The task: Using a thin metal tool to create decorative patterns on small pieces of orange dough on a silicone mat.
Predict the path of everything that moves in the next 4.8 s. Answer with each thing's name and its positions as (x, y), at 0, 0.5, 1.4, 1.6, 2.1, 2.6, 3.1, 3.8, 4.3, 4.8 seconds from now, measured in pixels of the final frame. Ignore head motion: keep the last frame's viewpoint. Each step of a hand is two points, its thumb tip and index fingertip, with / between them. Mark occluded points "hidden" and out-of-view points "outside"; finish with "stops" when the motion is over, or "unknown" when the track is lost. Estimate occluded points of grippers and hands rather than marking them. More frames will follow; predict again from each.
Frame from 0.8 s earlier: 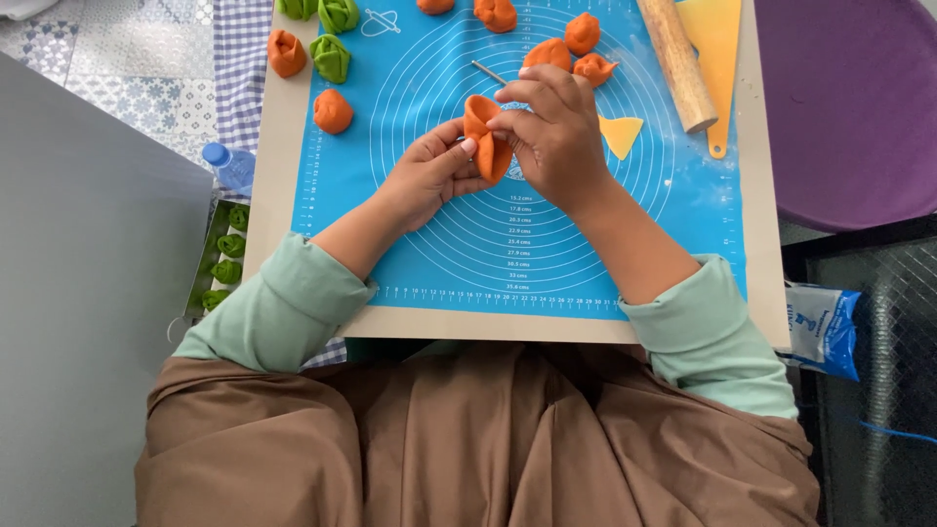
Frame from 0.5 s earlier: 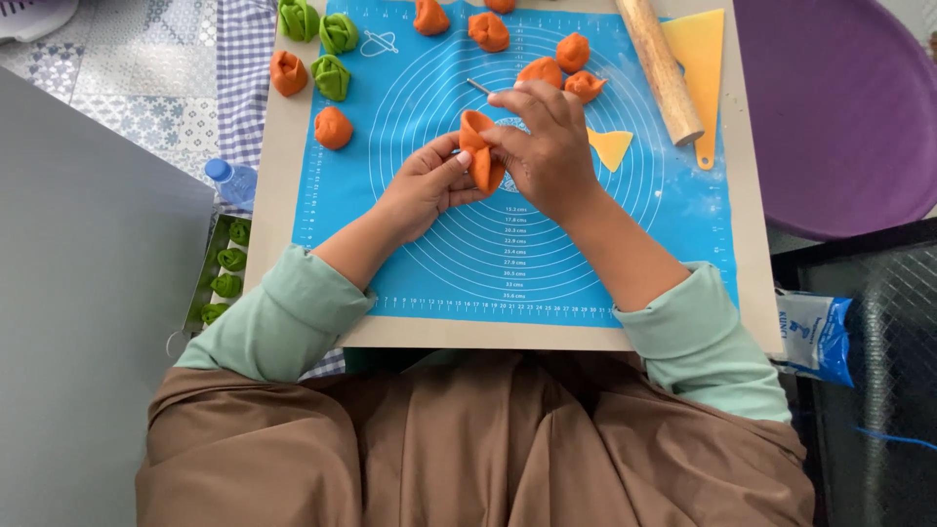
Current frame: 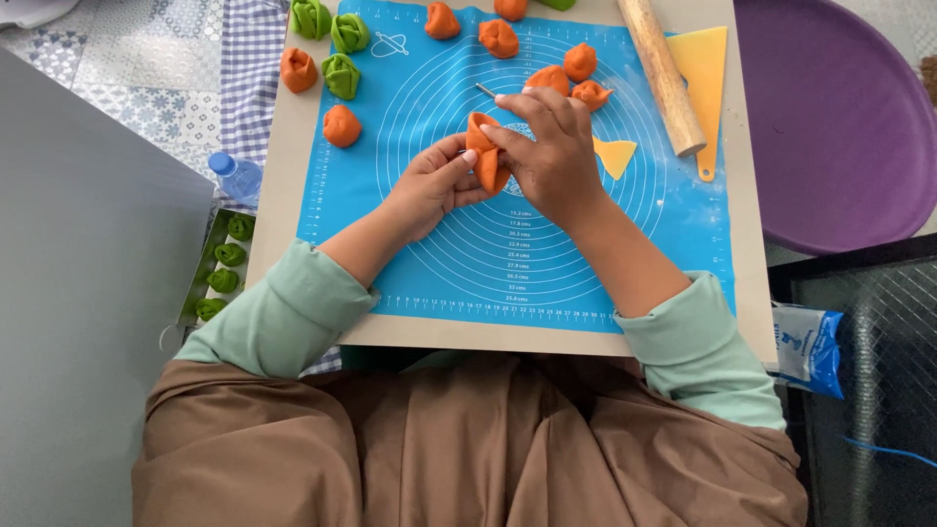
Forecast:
folded orange dough piece: (486, 151) (470, 139) (476, 140) (473, 140) (471, 139) (471, 138) (469, 136) (468, 145) (458, 168) (453, 166)
left hand: (474, 153)/(492, 137) (467, 148)/(471, 117) (475, 156)/(481, 127) (474, 156)/(480, 129) (471, 152)/(475, 127) (471, 151)/(473, 128) (459, 140)/(477, 117) (455, 136)/(480, 123) (455, 136)/(478, 132) (443, 133)/(469, 130)
right hand: (498, 135)/(485, 125) (468, 168)/(492, 151) (481, 151)/(491, 151) (479, 153)/(490, 148) (482, 156)/(488, 147) (484, 159)/(487, 150) (482, 157)/(483, 142) (481, 174)/(480, 158) (458, 203)/(452, 181) (452, 215)/(459, 178)

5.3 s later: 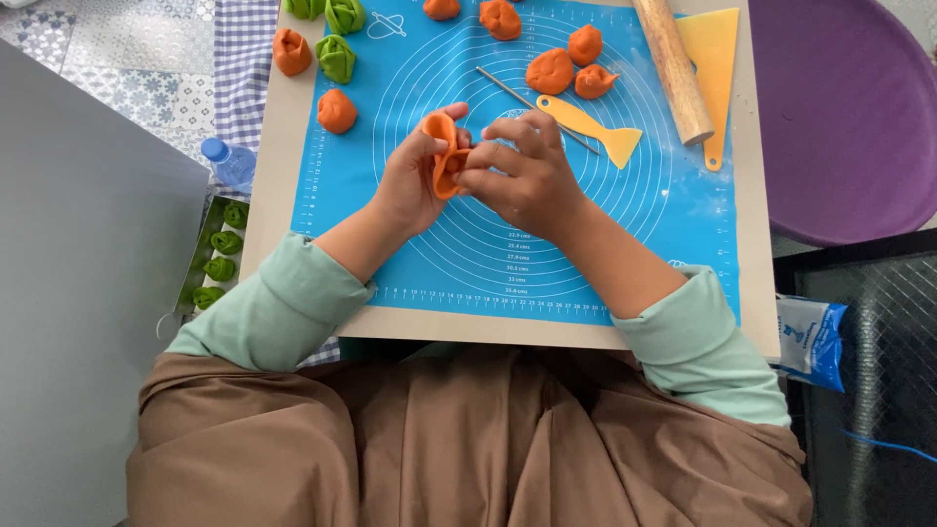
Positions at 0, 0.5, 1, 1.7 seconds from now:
folded orange dough piece: (447, 152) (453, 147) (454, 151) (475, 132)
left hand: (445, 149)/(465, 112) (453, 162)/(470, 108) (453, 160)/(463, 95) (463, 134)/(484, 121)
right hand: (451, 179)/(465, 182) (464, 161)/(474, 158) (463, 147)/(461, 145) (497, 130)/(481, 124)

